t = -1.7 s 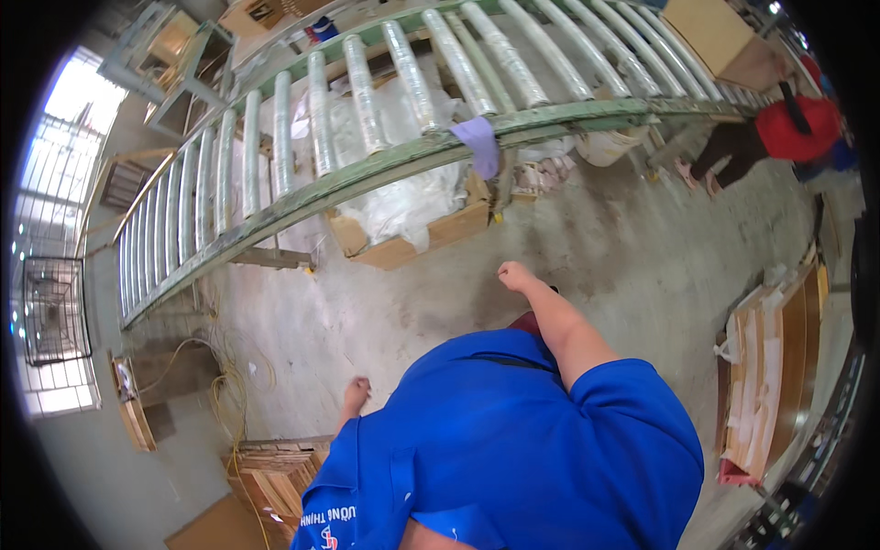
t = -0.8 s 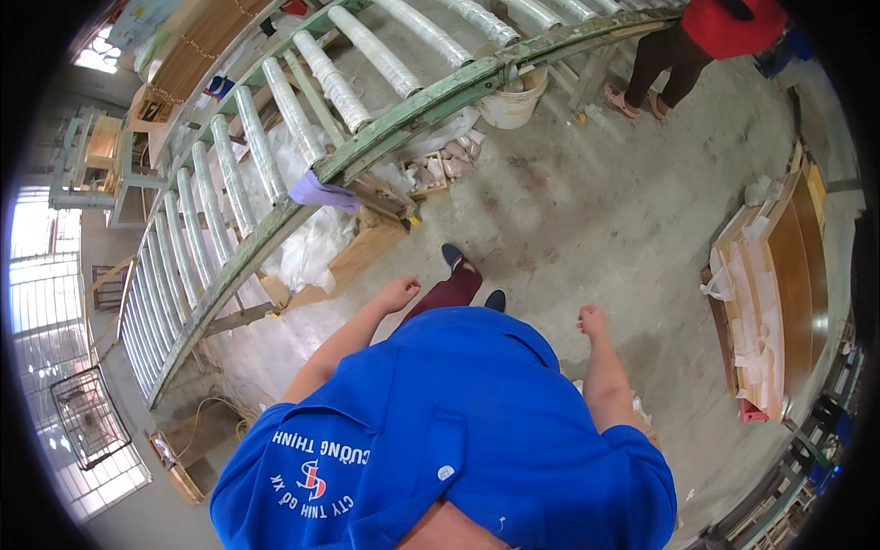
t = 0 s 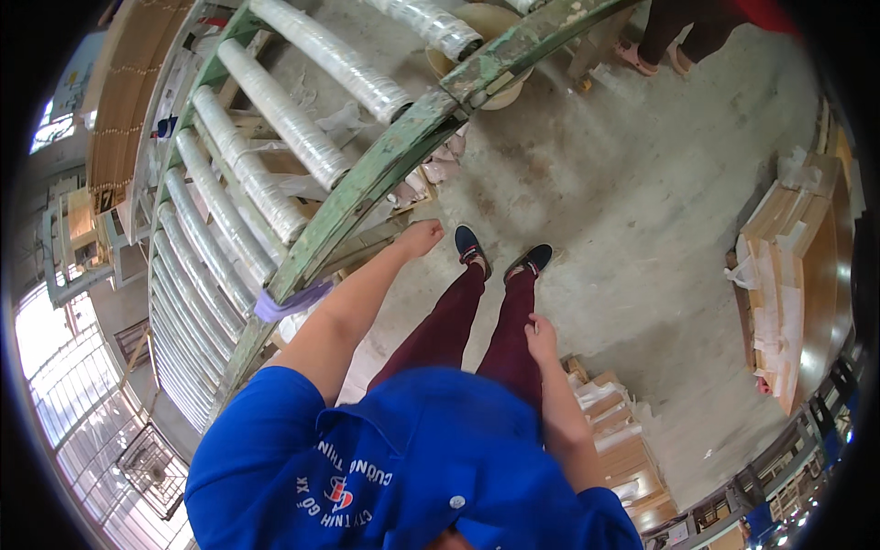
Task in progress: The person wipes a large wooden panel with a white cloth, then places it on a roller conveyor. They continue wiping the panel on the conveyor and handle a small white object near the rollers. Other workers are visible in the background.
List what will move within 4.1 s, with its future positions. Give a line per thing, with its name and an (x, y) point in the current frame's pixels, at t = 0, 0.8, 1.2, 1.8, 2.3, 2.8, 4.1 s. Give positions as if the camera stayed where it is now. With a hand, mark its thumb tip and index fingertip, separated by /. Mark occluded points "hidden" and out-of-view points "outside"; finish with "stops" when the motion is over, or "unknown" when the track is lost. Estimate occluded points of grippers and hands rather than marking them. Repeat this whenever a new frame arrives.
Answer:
small pale pink plastic pouch: hidden (464, 122) (467, 123) (467, 143) (452, 148) (519, 217) (384, 299)
left hand: (446, 233)/(440, 232) (461, 176)/(459, 174) (459, 133)/(462, 123) (463, 151)/(464, 140) (457, 152)/(449, 147) (520, 227)/(518, 221) (371, 254)/(411, 267)
right hand: (529, 323)/(532, 312) (539, 311)/(543, 302) (559, 308)/(561, 301) (568, 303)/(568, 299) (562, 303)/(562, 300) (542, 316)/(544, 310) (528, 176)/(525, 160)

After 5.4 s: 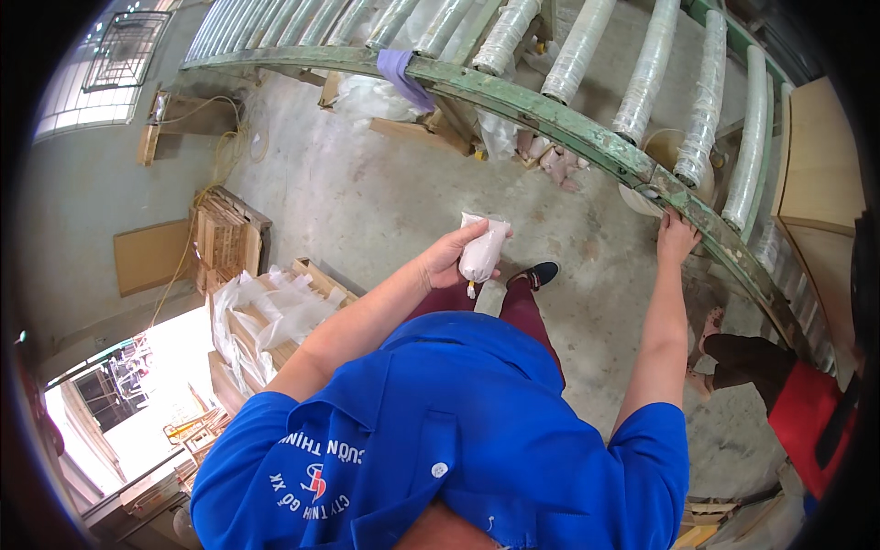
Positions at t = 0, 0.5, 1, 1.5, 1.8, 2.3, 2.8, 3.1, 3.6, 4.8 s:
small pale pink plastic pouch: (481, 247) (501, 232) (537, 183) (542, 146) (582, 179) (574, 162) (568, 162) stops
small knife with pale yellow handle: hidden (634, 257) (607, 198) (593, 122) (624, 155) (623, 132) (594, 142) (590, 141) stops
left hand: (483, 220)/(506, 234) (515, 227)/(520, 225) (549, 162)/(562, 178) (560, 132)/(564, 134) (594, 163)/(599, 164) (573, 136)/(576, 151) (568, 135)/(576, 147) (568, 135)/(575, 150) (565, 135)/(574, 149) (564, 125)/(570, 145)
right hand: (667, 213)/(671, 207) (647, 258)/(651, 253) (608, 204)/(606, 190) (572, 134)/(576, 140) (611, 162)/(615, 171) (631, 140)/(633, 143) (604, 153)/(592, 132) (602, 150)/(589, 132) (600, 148)/(587, 130) (602, 153)/(589, 138)

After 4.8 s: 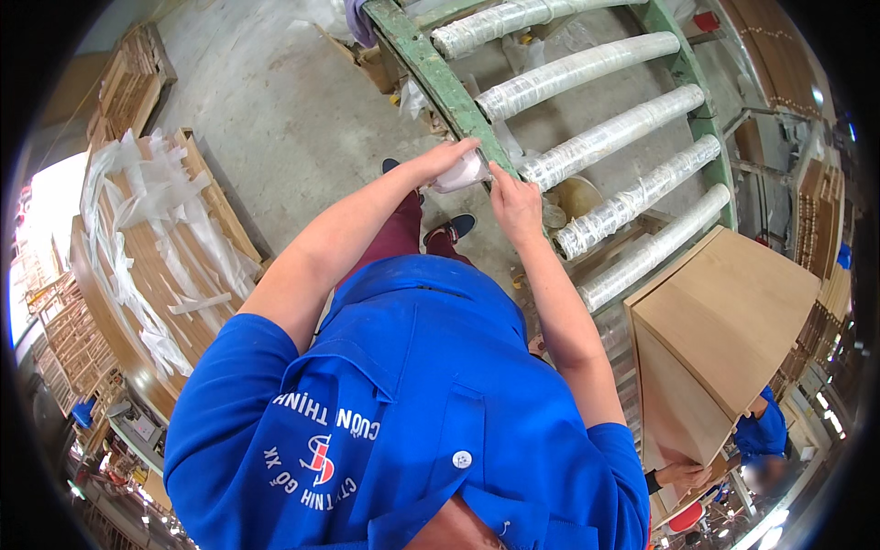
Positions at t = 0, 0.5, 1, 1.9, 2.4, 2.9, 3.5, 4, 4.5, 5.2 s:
small pale pink plastic pouch: (459, 170) (463, 169) (465, 185) (474, 218) (476, 219) (422, 184) (446, 208) (469, 209) (465, 212) (445, 176)
small knife with pale yellow handle: (485, 166) (493, 180) hidden hidden hidden (617, 217) (555, 199) (515, 206) (522, 215) (532, 227)
left hand: (478, 139)/(475, 155) (484, 141)/(472, 155) (491, 162)/(492, 167) (488, 227)/(487, 214) (483, 227)/(482, 214) (432, 169)/(442, 172) (470, 193)/(465, 200) (484, 222)/(492, 199) (478, 216)/(485, 198) (465, 165)/(466, 171)
right hand: (497, 185)/(494, 166) (503, 202)/(500, 182) (526, 232)/(521, 221) (493, 208)/(496, 209) (500, 215)/(504, 216) (610, 226)/(600, 228) (556, 211)/(565, 194) (497, 206)/(498, 202) (501, 210)/(501, 213) (550, 217)/(538, 221)

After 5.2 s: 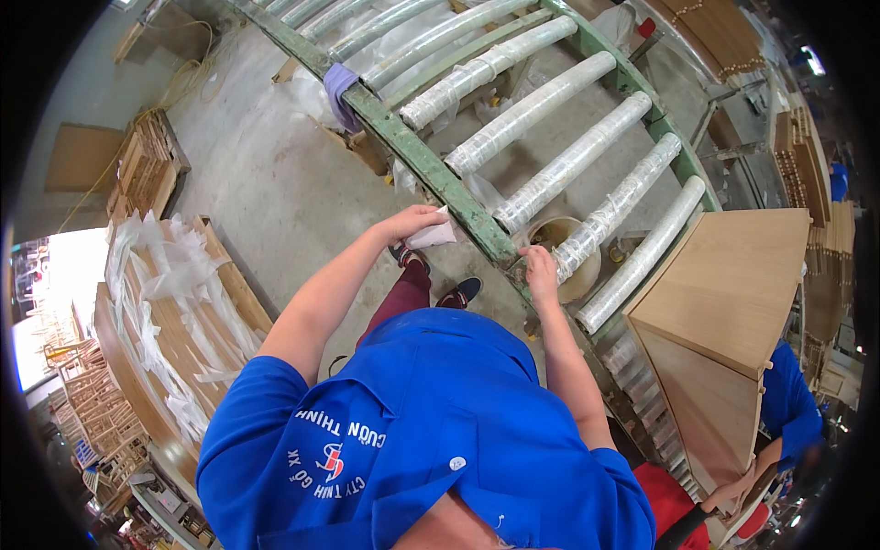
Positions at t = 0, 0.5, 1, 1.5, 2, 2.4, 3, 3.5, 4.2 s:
small pale pink plastic pouch: (432, 231) (433, 220) (423, 208) (418, 208) (417, 207) (418, 207) (417, 206) (419, 206) (381, 247)
small knife with pale yellow handle: (517, 263) (498, 224) (474, 217) (449, 203) (449, 203) (448, 202) (447, 201) (451, 206) (473, 267)
left hand: (447, 218)/(449, 224) (452, 203)/(437, 217) (441, 191)/(438, 204) (437, 191)/(434, 204) (439, 192)/(430, 205) (439, 191)/(430, 203) (439, 190)/(431, 203) (442, 191)/(431, 203) (375, 208)/(407, 240)
right hand: (531, 249)/(522, 256) (501, 236)/(503, 233) (476, 224)/(473, 202) (463, 217)/(452, 197) (463, 217)/(451, 197) (463, 217)/(451, 197) (459, 217)/(450, 197) (462, 221)/(454, 201) (482, 272)/(479, 270)

